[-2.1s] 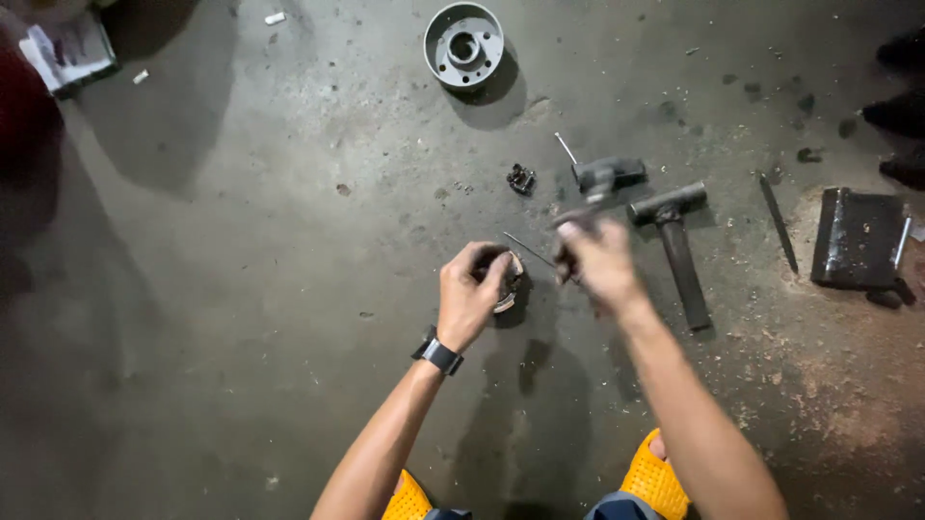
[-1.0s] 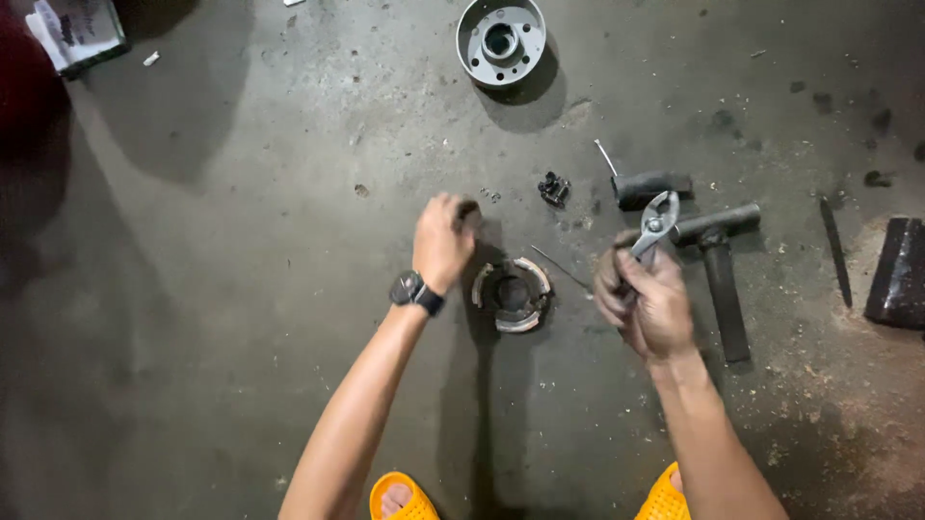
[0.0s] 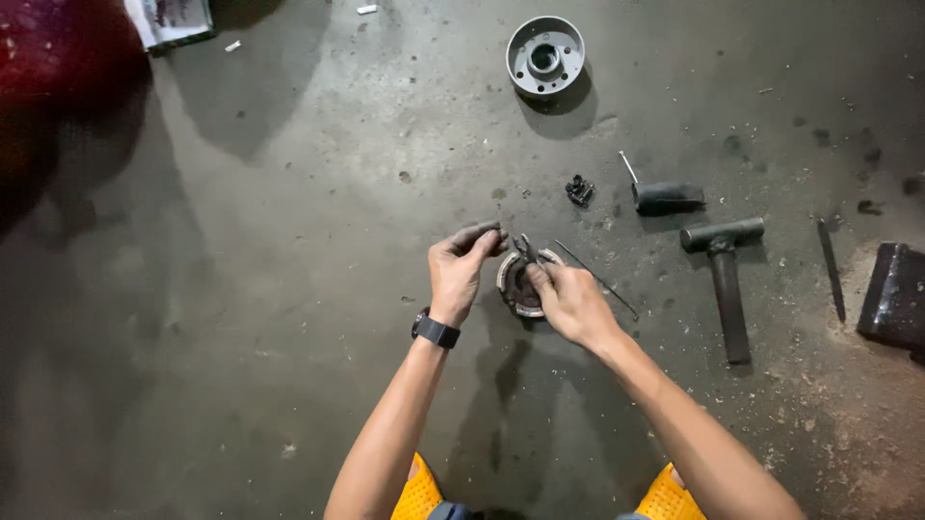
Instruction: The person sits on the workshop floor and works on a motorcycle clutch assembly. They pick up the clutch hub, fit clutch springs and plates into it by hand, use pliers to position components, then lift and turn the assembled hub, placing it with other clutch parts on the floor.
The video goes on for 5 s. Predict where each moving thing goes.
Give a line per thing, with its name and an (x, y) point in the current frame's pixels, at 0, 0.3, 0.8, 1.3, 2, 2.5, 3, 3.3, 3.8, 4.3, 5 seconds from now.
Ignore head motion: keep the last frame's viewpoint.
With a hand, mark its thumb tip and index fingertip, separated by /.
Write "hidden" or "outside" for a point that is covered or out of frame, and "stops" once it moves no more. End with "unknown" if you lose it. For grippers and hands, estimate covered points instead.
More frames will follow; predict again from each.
round three-shoe clutch assembly: (528, 283) (528, 283) (528, 283) (528, 283) (540, 280) (545, 277) (545, 270) (545, 270) (545, 270) (541, 271) (538, 273)
metal slip-joint pliers: (536, 263) (522, 259) (525, 261) (562, 271) (580, 328) (571, 321) (576, 313) (575, 317) (576, 316) (570, 319) (569, 323)
left hand: (490, 234)/(495, 225) (499, 241)/(497, 237) (507, 249)/(500, 240) (494, 259)/(491, 246) (536, 319)/(533, 233) (531, 322)/(555, 239) (466, 268)/(461, 264) (486, 268)/(479, 262) (513, 271)/(506, 267) (545, 298)/(544, 288) (545, 297)/(536, 289)
right hand: (532, 269)/(541, 281) (519, 266)/(532, 280) (522, 262)/(536, 284) (559, 266)/(555, 278) (576, 337)/(587, 347) (562, 329)/(570, 332) (567, 321)/(578, 333) (567, 322)/(577, 331) (568, 319)/(574, 326) (564, 325)/(574, 333) (562, 329)/(575, 336)

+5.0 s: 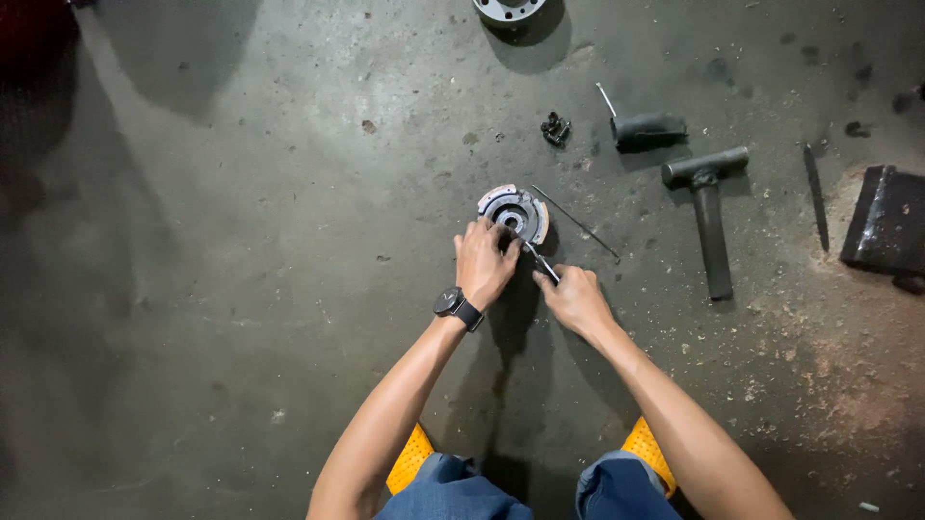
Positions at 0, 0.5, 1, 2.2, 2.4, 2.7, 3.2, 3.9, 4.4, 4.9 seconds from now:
round three-shoe clutch assembly: (512, 218) (511, 223) (512, 228) (529, 232) (528, 231) (528, 235) (526, 235) (525, 217) (521, 215) (512, 222)
metal slip-joint pliers: (545, 267) (543, 270) (555, 279) (569, 257) (575, 260) (573, 264) (567, 271) (562, 257) (542, 240) (572, 230)
left hand: (518, 243)/(509, 235) (517, 263)/(509, 238) (514, 267)/(510, 244) (516, 274)/(527, 256) (517, 276)/(528, 257) (516, 279)/(528, 259) (514, 280)/(527, 257) (505, 264)/(515, 247) (500, 267)/(510, 247) (495, 143)/(496, 130)
right hand: (537, 274)/(551, 281) (536, 277)/(548, 283) (553, 294)/(567, 308) (558, 254)/(575, 265) (563, 256)/(580, 252) (564, 255)/(578, 253) (562, 261)/(574, 260) (555, 250)/(573, 250) (548, 259)/(557, 257) (560, 242)/(551, 242)

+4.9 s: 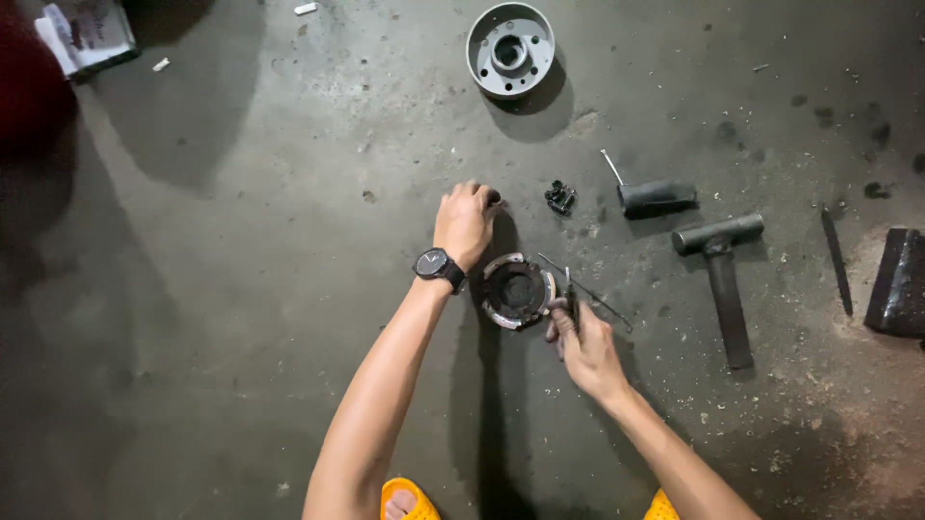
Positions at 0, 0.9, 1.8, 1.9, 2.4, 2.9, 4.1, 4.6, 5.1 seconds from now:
round three-shoe clutch assembly: (517, 290) (517, 290) (517, 290) (517, 290) (501, 281) (518, 253) (523, 278) stops
metal slip-joint pliers: (571, 300) (511, 292) (515, 294) (514, 291) (585, 259) (570, 315) (555, 321) (546, 330) (540, 329)
thin hooked metal rod: (587, 290) (587, 290) (587, 290) (587, 290) (566, 264) (606, 285) stops
left hand: (493, 211)/(494, 198) (484, 271)/(481, 267) (496, 290)/(487, 279) (496, 289)/(486, 279) (497, 280)/(459, 243) (501, 292)/(509, 221) (441, 258)/(434, 250) (481, 280)/(472, 277) (513, 299)/(509, 287)
right hand: (559, 314)/(549, 311) (507, 304)/(519, 317) (513, 301)/(525, 324) (512, 300)/(524, 320) (575, 271)/(594, 271) (568, 320)/(568, 330) (540, 323)/(556, 339) (535, 331)/(549, 345) (534, 336)/(546, 349)

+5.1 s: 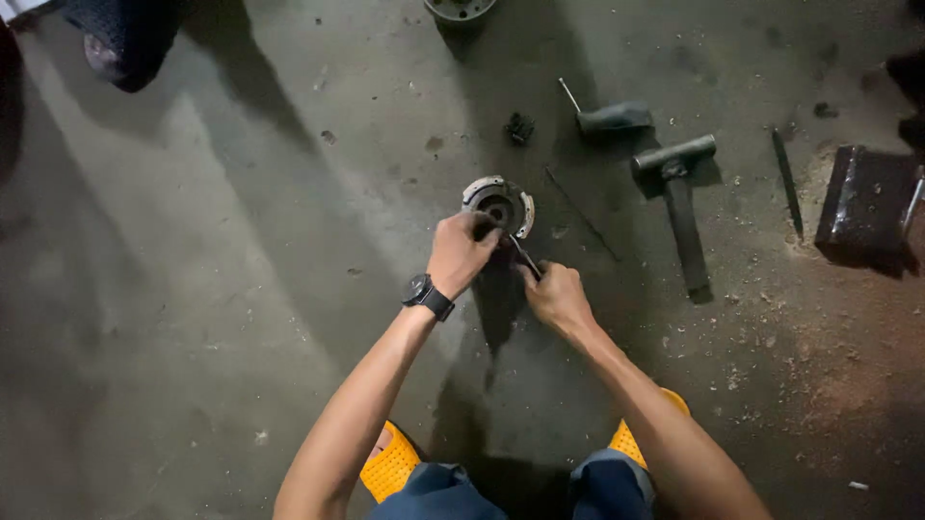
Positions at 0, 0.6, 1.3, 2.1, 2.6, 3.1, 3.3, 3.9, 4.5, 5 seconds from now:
metal slip-joint pliers: (528, 261) (524, 258) (555, 274) (565, 263) (563, 266) (555, 266) (544, 238) (556, 261) (540, 231) (515, 222)
left hand: (495, 231)/(491, 220) (498, 233)/(490, 227) (499, 256)/(507, 231) (500, 270)/(516, 244) (501, 272)/(513, 243) (497, 271)/(510, 247) (493, 274)/(505, 247) (454, 176)/(455, 161) (469, 154)/(464, 139) (484, 204)/(483, 198)
right hand: (521, 268)/(535, 282) (517, 263)/(535, 276) (553, 282)/(563, 287) (545, 245)/(565, 262) (550, 255)/(571, 262) (552, 262)/(570, 265) (544, 262)/(557, 260) (528, 259)/(527, 259) (531, 237)/(523, 248) (511, 231)/(518, 245)

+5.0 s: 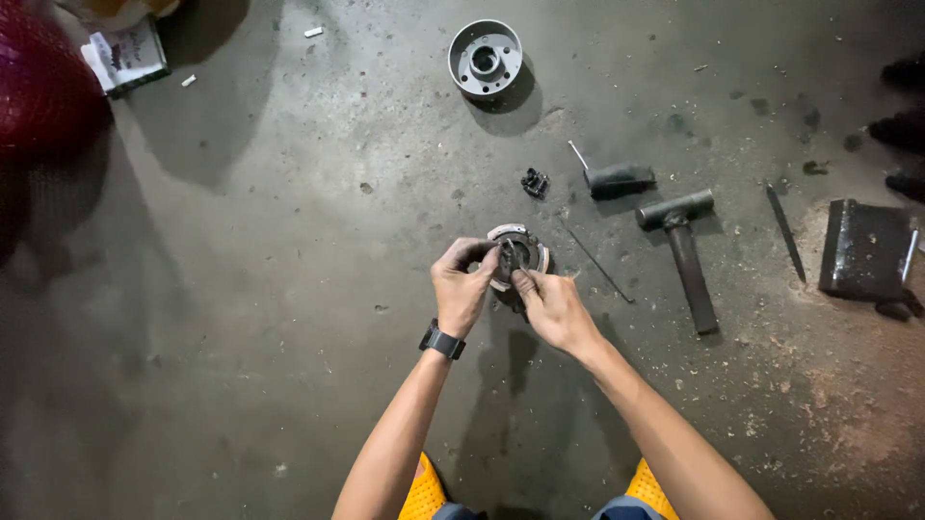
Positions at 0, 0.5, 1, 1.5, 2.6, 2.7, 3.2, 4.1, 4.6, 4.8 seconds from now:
round three-shoe clutch assembly: (513, 260) (513, 260) (513, 260) (515, 251) (537, 245) (531, 253) (531, 253) (531, 253) (531, 264) (530, 265)
metal slip-joint pliers: (520, 266) (521, 266) (563, 269) (584, 286) (561, 292) (561, 293) (558, 295) (552, 302) (553, 310) (553, 310)
left hand: (494, 250)/(493, 245) (507, 259)/(499, 251) (452, 273)/(454, 263) (519, 276)/(529, 219) (507, 256)/(493, 211) (467, 242)/(457, 227) (455, 253)/(448, 249) (491, 262)/(488, 258) (527, 288)/(523, 279) (527, 289)/(524, 280)
right hand: (517, 273)/(523, 287) (524, 275)/(530, 283) (560, 277)/(558, 298) (576, 290)/(582, 309) (552, 301)/(560, 311) (551, 300)/(566, 316) (547, 299)/(563, 319) (543, 307)/(557, 318) (544, 315)/(557, 328) (543, 316)/(557, 330)

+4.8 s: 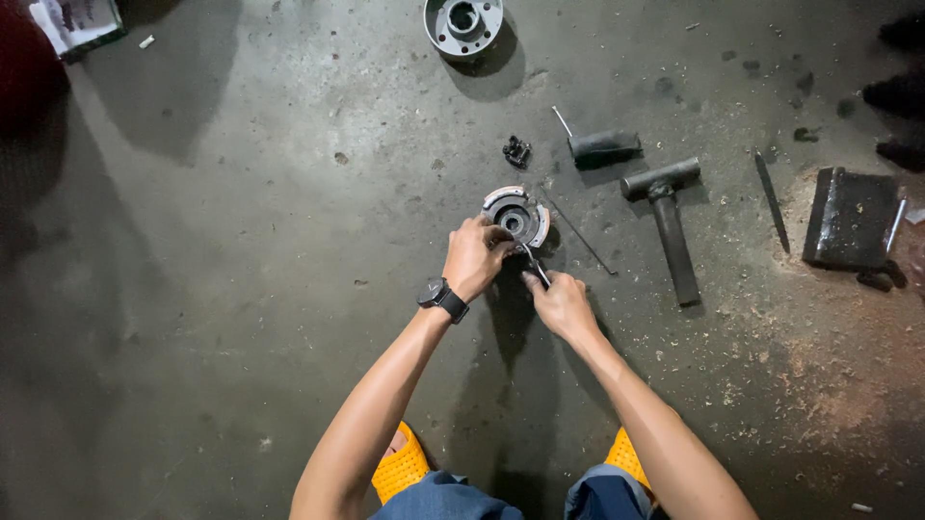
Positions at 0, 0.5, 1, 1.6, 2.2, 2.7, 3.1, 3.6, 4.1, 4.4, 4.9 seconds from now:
metal slip-joint pliers: (538, 267) (534, 267) (534, 268) (536, 269) (540, 270) (564, 293) (565, 274) (568, 274) (564, 279) (562, 276) (532, 255)
left hand: (511, 246)/(507, 237) (507, 244)/(505, 238) (510, 246)/(504, 234) (515, 260)/(507, 240) (511, 259)/(504, 235) (508, 263)/(509, 238) (508, 273)/(527, 249) (510, 273)/(527, 250) (511, 274)/(526, 251) (507, 270)/(524, 249) (495, 271)/(507, 247)
right hand: (528, 274)/(541, 288) (527, 276)/(538, 286) (528, 278)/(538, 288) (527, 276)/(539, 286) (531, 275)/(544, 298) (563, 275)/(567, 285) (558, 259)/(567, 274) (560, 258)/(577, 262) (564, 273)/(575, 273) (562, 267)/(573, 269) (539, 265)/(546, 264)

